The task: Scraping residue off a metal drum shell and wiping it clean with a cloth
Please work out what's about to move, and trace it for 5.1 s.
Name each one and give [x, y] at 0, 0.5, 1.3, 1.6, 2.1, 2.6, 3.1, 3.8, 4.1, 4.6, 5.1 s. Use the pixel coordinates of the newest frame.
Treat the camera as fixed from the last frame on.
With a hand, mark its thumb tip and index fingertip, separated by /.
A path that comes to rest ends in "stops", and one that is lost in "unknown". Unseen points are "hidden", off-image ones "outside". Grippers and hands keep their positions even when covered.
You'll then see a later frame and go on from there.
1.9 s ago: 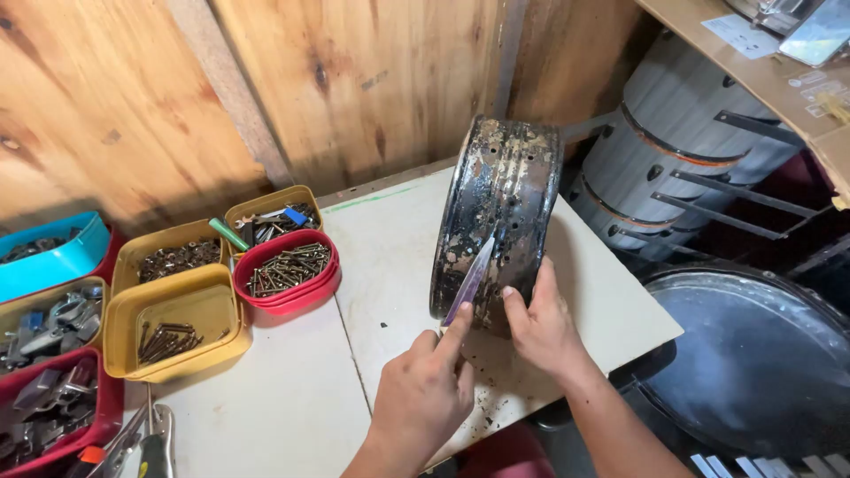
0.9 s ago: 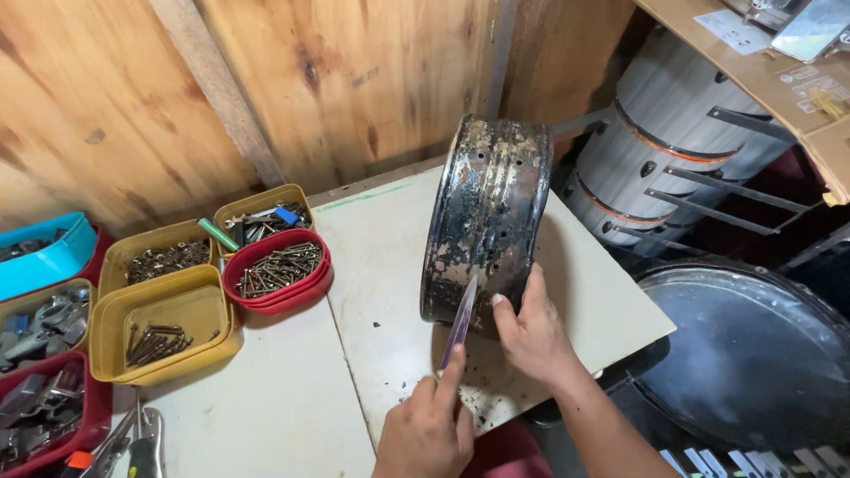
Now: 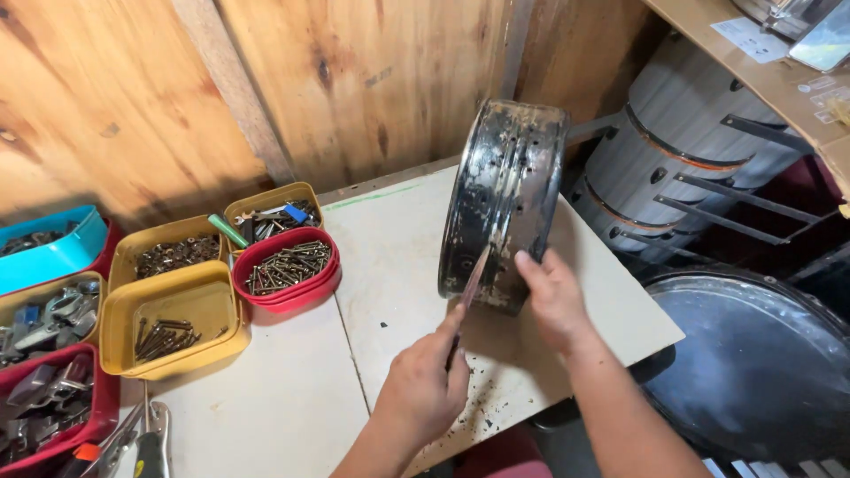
black metal drum shell with peeling paint: [505, 203] [507, 212] [503, 213] [499, 211] [504, 210] [504, 210] [503, 220] [498, 232] stops
purple-bladed knife: [466, 299] [463, 311] [469, 331] [468, 331] [474, 340] [461, 346] [458, 344] [457, 316] [457, 326] [457, 311] [460, 291]
left hand: [461, 356]/[461, 306] [457, 358]/[461, 306] [473, 375]/[476, 311] [466, 386]/[470, 324] [467, 404]/[474, 345] [458, 401]/[460, 355] [446, 398]/[458, 354] [444, 388]/[458, 331] [443, 403]/[456, 341] [442, 381]/[457, 332] [445, 360]/[459, 307]
right hand: [518, 255]/[511, 243] [534, 247]/[522, 237] [473, 285]/[506, 250] [465, 298]/[514, 247] [478, 291]/[536, 260] [501, 291]/[513, 266] [506, 294]/[513, 264] [503, 287]/[515, 256] [506, 285]/[514, 252] [499, 296]/[512, 262] [493, 302]/[509, 274]

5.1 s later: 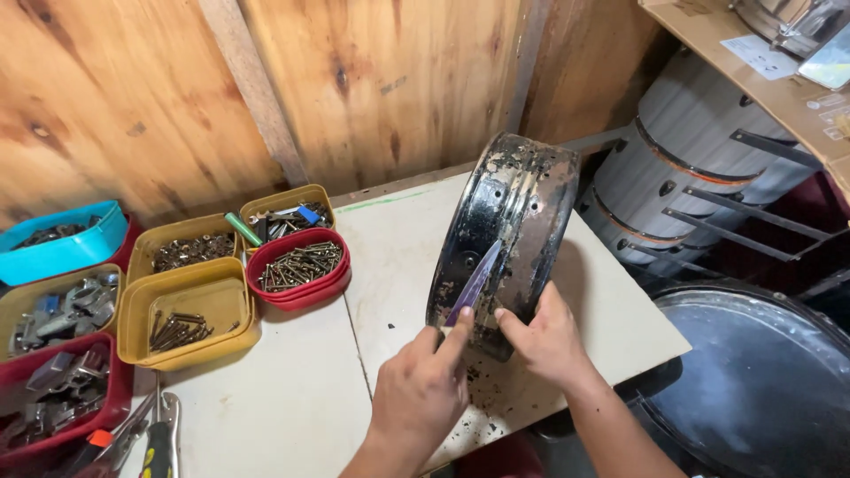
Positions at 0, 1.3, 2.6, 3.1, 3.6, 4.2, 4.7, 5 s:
purple-bladed knife: [469, 295] [480, 281] [465, 289] [475, 296] [468, 328] [434, 355] [447, 332] [464, 350]
left hand: [453, 362]/[468, 310] [471, 344]/[475, 295] [459, 341]/[461, 311] [458, 338]/[465, 307] [449, 377]/[461, 342] [414, 396]/[426, 369] [431, 381]/[439, 350] [444, 400]/[454, 363]
right hand: [501, 307]/[517, 280] [504, 319]/[519, 292] [495, 301]/[516, 284] [496, 300]/[511, 288] [525, 286]/[510, 268] [520, 204]/[572, 199] [476, 333]/[537, 293] [494, 315]/[492, 302]

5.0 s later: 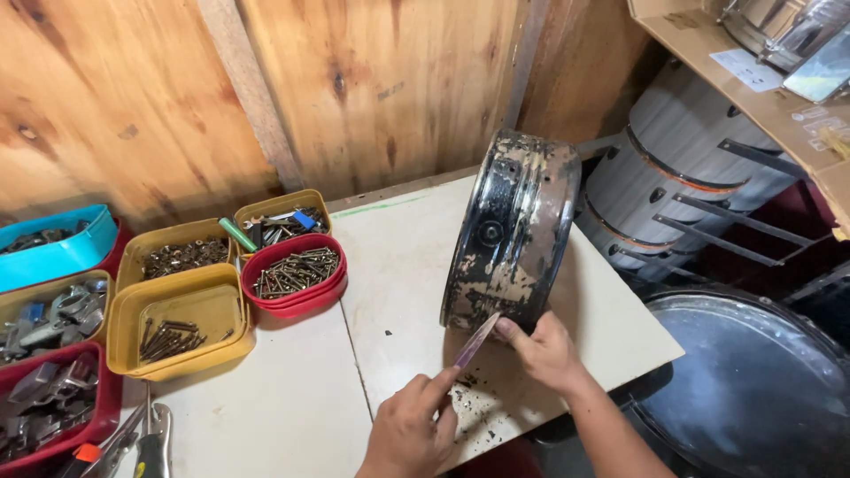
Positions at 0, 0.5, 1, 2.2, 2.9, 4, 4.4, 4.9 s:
purple-bladed knife: [466, 355] [493, 333] [460, 332] [466, 321] [477, 340] [475, 367] [483, 341] [461, 352]
left hand: [446, 405]/[456, 367] [472, 386]/[483, 345] [449, 375]/[450, 339] [453, 376]/[455, 334] [460, 388]/[466, 345] [455, 422]/[468, 380] [467, 397]/[474, 351] [448, 406]/[455, 361]
right hand: [495, 319]/[493, 306] [533, 274]/[513, 269] [552, 269]/[536, 247] [548, 278]/[541, 297] [483, 321]/[568, 274] [547, 277]/[534, 300] [540, 270]/[545, 301] [545, 253]/[524, 251]

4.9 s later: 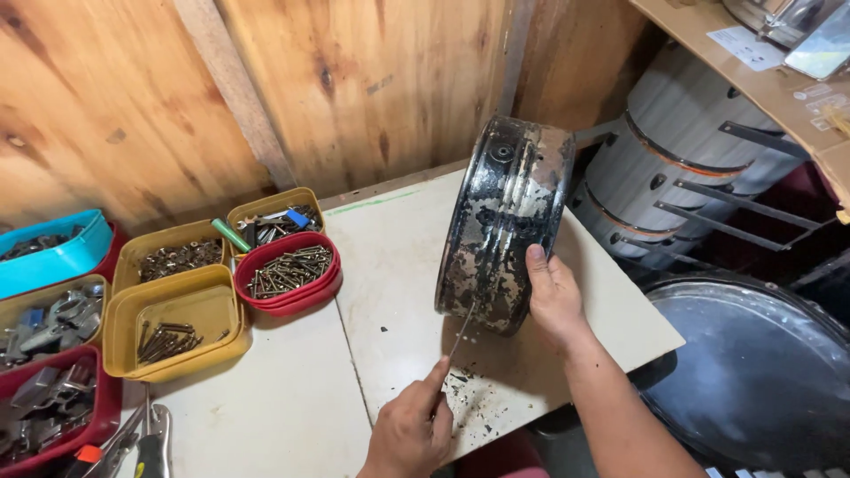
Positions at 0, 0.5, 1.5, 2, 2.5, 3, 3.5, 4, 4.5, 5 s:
black metal drum shell with peeling paint: [506, 223] [507, 225] [508, 222] [504, 216] [503, 222] [496, 243] stops
purple-bladed knife: [453, 349] [473, 301] [455, 366] [417, 383] [429, 328] [468, 277] [460, 305] [455, 359] [444, 386] [439, 405]
left hand: [441, 404]/[446, 359] [467, 355]/[470, 303] [455, 410]/[453, 370] [415, 408]/[421, 363] [420, 382]/[421, 339] [461, 342]/[463, 283] [459, 381]/[456, 315] [455, 429]/[452, 366] [424, 445]/[441, 390] [411, 452]/[422, 424]
right hand: [536, 248]/[516, 245] [533, 250]/[514, 253] [537, 233]/[519, 243] [487, 339]/[508, 321] [498, 255]/[520, 286] [516, 251]/[505, 256] [514, 250]/[517, 275] [518, 238]/[511, 227] [465, 313]/[563, 253] [470, 354]/[507, 269]

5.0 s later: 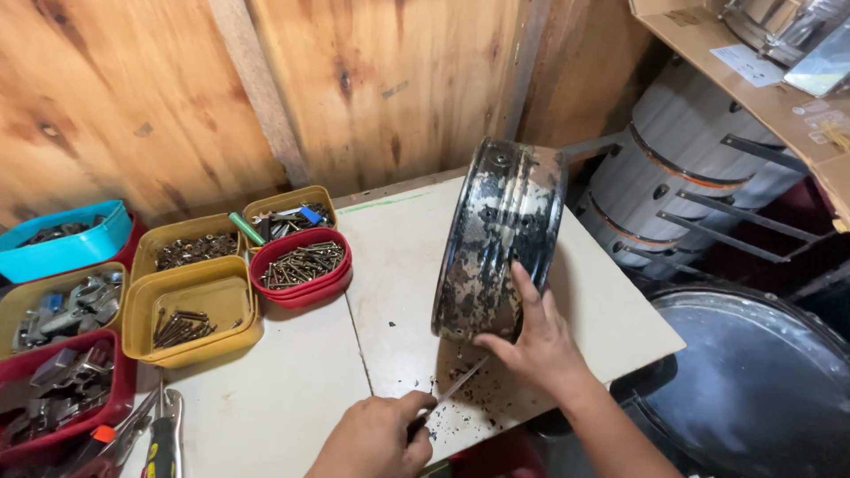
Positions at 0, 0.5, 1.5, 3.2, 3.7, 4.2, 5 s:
black metal drum shell with peeling paint: [501, 240] [514, 218] [510, 211] [510, 211] [440, 201] [437, 195] [435, 190]
purple-bladed knife: [448, 393] [356, 353] [397, 301] [360, 246] [392, 264] [407, 174] [407, 166]
beige cloth rag: hidden hidden hidden hidden hidden [629, 215] [570, 274]
left hand: [421, 435]/[431, 411] [345, 380]/[347, 363] [415, 323]/[409, 316] [391, 264]/[370, 251] [439, 297]/[406, 241] [441, 216]/[397, 155] [437, 210]/[390, 151]
right hand: [478, 346]/[516, 264] [543, 306]/[554, 278] [676, 353]/[668, 380] unknown

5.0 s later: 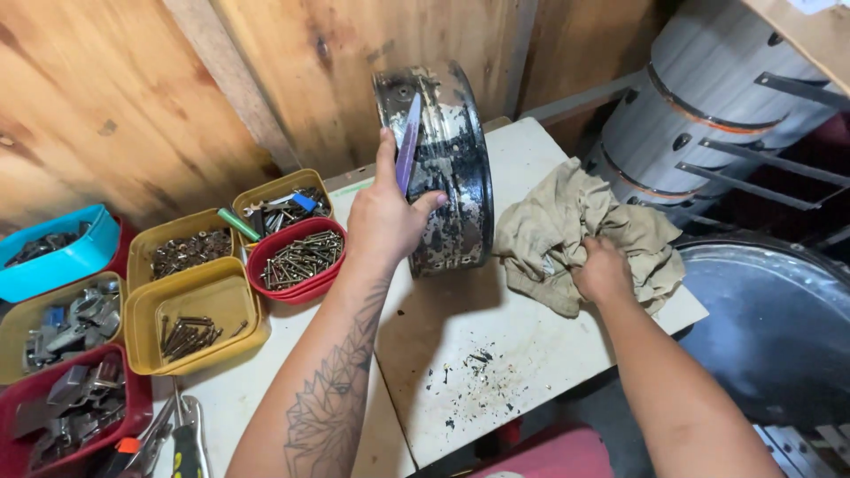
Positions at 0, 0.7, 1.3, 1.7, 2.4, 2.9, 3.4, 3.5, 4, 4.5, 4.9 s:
black metal drum shell with peeling paint: [438, 169] [440, 164] [438, 159] [438, 157] [436, 159] [435, 154] [436, 158] [432, 154] stops
purple-bladed knife: [406, 151] [415, 155] [410, 149] [409, 143] [410, 148] [408, 142] [408, 141] [405, 139] [407, 136] stops
beige cloth rag: [584, 239] [586, 236] [570, 247] [531, 293] [468, 360] [652, 384] [836, 244] [798, 201] [586, 227] [502, 293] [476, 375]
left hand: [443, 198]/[385, 135] [448, 197]/[389, 133] [447, 187]/[386, 130] [447, 184]/[385, 125] [447, 186]/[387, 127] [444, 182]/[386, 125] [444, 178]/[385, 122] [444, 177]/[384, 119] [444, 176]/[385, 118] stops
right hand: [573, 269]/[584, 242] [550, 274]/[592, 233] [538, 281]/[530, 260] [506, 324]/[500, 309] [494, 386]/[495, 388] [688, 412]/[694, 416] outside [813, 220]/outside [537, 255]/[551, 233] [429, 336]/[433, 315] [538, 381]/[510, 395]

